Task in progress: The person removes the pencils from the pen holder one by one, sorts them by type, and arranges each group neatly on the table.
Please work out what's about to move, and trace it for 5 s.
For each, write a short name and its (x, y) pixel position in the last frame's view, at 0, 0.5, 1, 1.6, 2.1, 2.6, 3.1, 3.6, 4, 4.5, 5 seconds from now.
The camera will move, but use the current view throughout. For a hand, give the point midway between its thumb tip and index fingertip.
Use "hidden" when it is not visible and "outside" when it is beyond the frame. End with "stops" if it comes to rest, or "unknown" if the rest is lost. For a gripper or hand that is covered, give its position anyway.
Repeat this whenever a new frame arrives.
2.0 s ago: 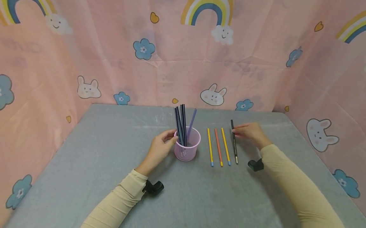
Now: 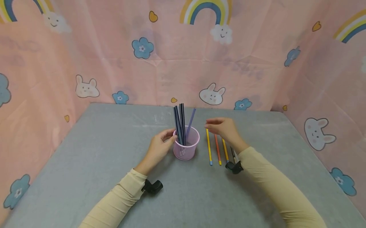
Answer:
purple pencil: (189, 127) (189, 127) (189, 127) (191, 125) (196, 118) (202, 114) (218, 109) (229, 114) (234, 120) (238, 128) (239, 136)
right hand: (211, 123) (200, 121) (196, 119) (199, 114) (204, 108) (212, 102) (228, 98) (236, 102) (241, 107) (244, 113) (243, 124)

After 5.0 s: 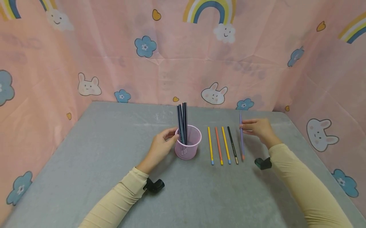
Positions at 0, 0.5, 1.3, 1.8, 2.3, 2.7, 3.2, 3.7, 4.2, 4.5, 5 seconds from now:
purple pencil: (242, 136) (244, 141) (238, 145) (247, 143) stops
left hand: (184, 132) (184, 132) (184, 132) (184, 132) (184, 132) (184, 132) (185, 132) (184, 132) (185, 131) (187, 124) (187, 118)
right hand: (245, 124) (244, 128) (241, 133) (242, 131) (239, 129) (224, 130) (210, 131) (205, 132) stops

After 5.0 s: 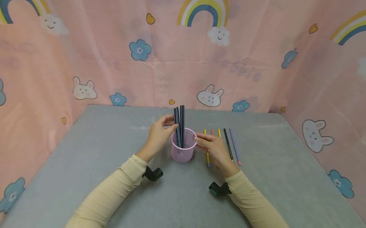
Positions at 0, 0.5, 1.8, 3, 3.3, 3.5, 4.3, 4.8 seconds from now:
dark striped pencil: (177, 128) (177, 128) (168, 114) (163, 134) (161, 137) (161, 141) (160, 145) (161, 145)
left hand: (182, 120) (182, 121) (175, 102) (170, 119) (168, 123) (168, 128) (168, 133) (168, 134)

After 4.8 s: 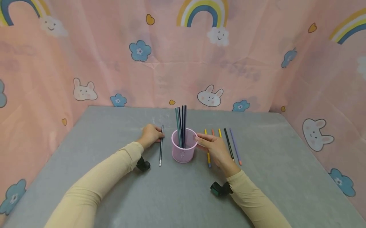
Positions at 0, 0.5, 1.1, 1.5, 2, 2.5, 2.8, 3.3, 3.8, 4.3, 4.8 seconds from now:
teal striped pencil: (178, 128) (178, 128) (178, 128) (178, 128) (178, 128) (178, 128) (178, 128) (177, 127) (177, 121) (173, 117) (168, 112)
left hand: (169, 134) (168, 127) (172, 120) (177, 121) (182, 120) (183, 119) (184, 118) (183, 117) (181, 109) (177, 102) (172, 97)

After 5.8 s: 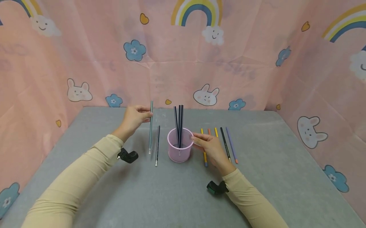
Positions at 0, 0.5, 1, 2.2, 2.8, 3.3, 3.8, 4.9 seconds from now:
teal striped pencil: (151, 127) (151, 135) (150, 142) (148, 146) stops
left hand: (158, 112) (158, 120) (158, 127) (156, 132) (160, 124) (172, 117) (179, 116) (182, 118)

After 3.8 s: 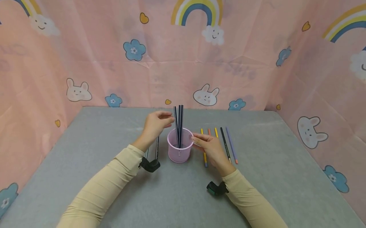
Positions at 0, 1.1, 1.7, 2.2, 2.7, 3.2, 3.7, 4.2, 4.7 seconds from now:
dark striped pencil: (177, 127) (177, 127) (172, 122) (162, 113) (154, 119) (148, 130) (144, 138) (141, 143) (140, 145)
left hand: (179, 116) (182, 118) (175, 109) (163, 99) (157, 105) (154, 114) (152, 123) (150, 129) (148, 132)

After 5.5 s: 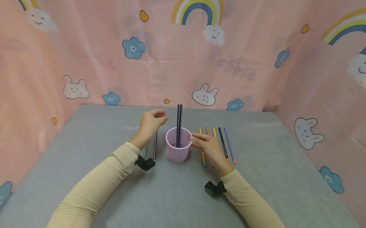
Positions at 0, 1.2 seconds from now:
left hand: (174, 115) (184, 118)

